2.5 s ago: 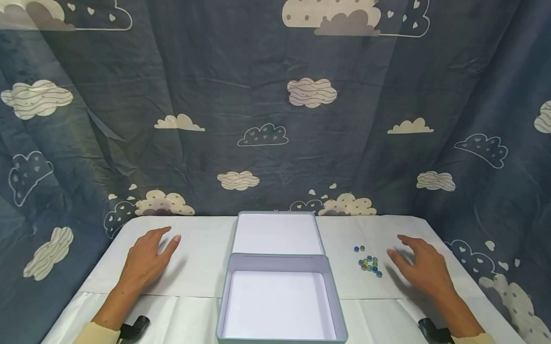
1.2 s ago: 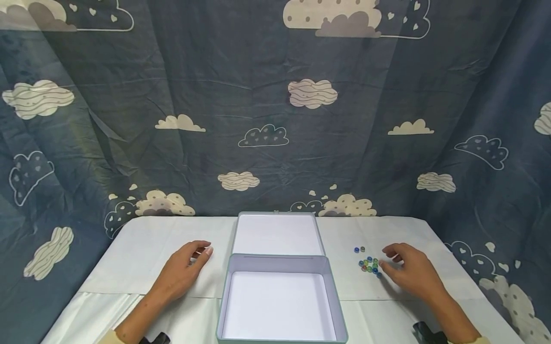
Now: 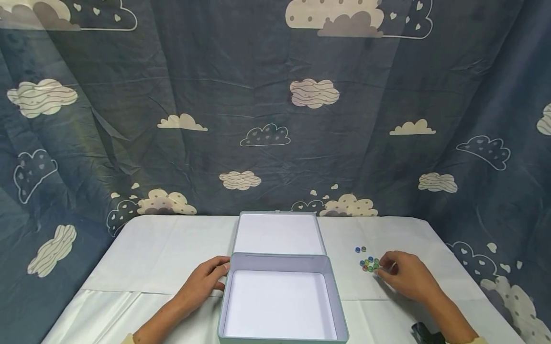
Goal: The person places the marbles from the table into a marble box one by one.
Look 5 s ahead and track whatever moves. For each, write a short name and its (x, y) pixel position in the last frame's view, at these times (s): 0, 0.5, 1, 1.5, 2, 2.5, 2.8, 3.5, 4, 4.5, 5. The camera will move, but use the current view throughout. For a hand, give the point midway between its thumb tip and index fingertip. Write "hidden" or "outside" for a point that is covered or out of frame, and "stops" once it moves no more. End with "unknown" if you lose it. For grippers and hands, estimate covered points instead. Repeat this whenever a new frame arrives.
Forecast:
dark blue marble: (376, 270) (376, 270) (375, 270) (375, 270) (374, 263) (361, 263) (353, 264) (328, 279) (281, 284) stops
right hand: (384, 268) (383, 271) (382, 272) (381, 271) (381, 266) (368, 262) (360, 265) (334, 281) (332, 280) (344, 268) (360, 257)

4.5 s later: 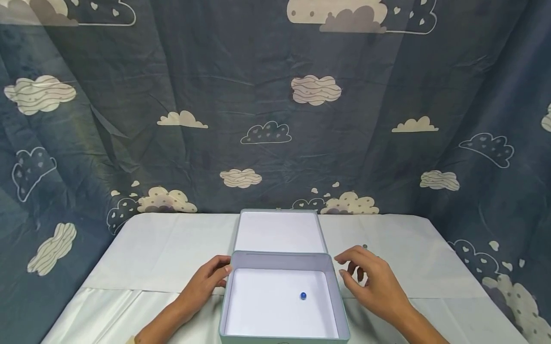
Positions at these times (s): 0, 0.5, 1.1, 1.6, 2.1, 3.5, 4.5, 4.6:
green marble: hidden hidden hidden hidden (371, 267) (360, 265) (334, 277) (333, 277)
right hand: (346, 266) (362, 256) (374, 256) (379, 262) (377, 268) (365, 263) (339, 276) (339, 277)

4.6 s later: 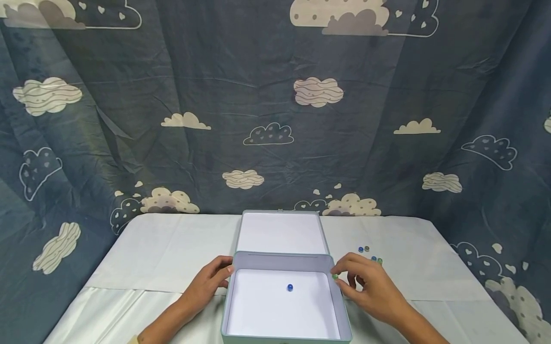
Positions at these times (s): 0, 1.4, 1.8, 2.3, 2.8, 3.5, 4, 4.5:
green marble: (335, 277) (279, 283) stops
light blue marble: hidden hidden hidden (377, 271) (378, 272) (366, 267) (343, 268) (333, 275)
right hand: (340, 278) (377, 263) (377, 269) (380, 271) (382, 274) (372, 267) (349, 268) (337, 273)

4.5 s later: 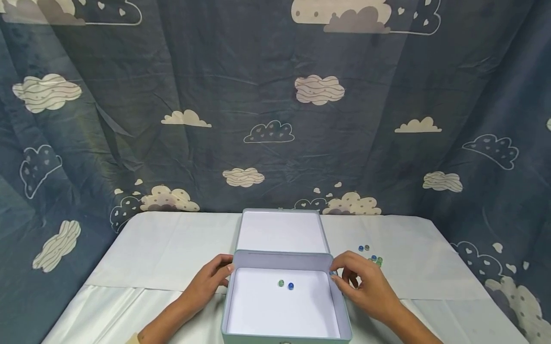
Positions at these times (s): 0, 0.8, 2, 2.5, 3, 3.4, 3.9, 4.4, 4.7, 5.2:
light blue marble: (333, 273) (315, 288) stops
yellow-green marble: (380, 259) (380, 259) (380, 259) (379, 261) (380, 263) (380, 264) (373, 259) (360, 258) (346, 262) (326, 269)
right hand: (337, 272) (365, 254) (386, 259) (384, 264) (386, 266) (388, 267) (379, 258) (365, 257) (352, 262) (333, 270)

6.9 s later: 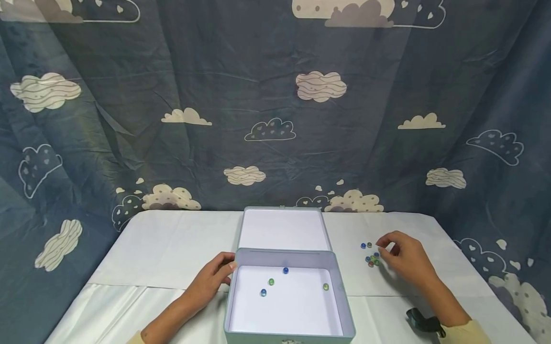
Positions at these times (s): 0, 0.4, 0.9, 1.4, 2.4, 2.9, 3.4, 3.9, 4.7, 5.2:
blue marble: (376, 255) (377, 255) (377, 255) (378, 251) (352, 254) (335, 265) (316, 277) (305, 283) (301, 287) (298, 289)
right hand: (384, 246) (383, 253) (384, 256) (382, 250) (358, 254) (341, 265) (322, 278) (313, 284) (358, 246) (379, 251)

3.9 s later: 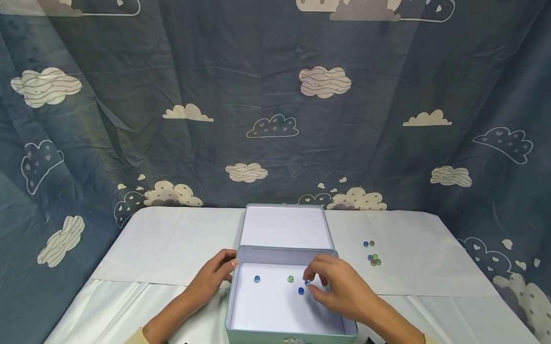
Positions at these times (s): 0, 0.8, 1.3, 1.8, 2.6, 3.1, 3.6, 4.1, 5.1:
green marble: (375, 256) (375, 256) (375, 256) (374, 254) (376, 252) (376, 243) (365, 241) (353, 245) (320, 266)
right hand: (315, 283) (361, 244) (381, 249) (380, 253) (382, 249) (381, 242) (371, 241) (357, 245) (325, 268)

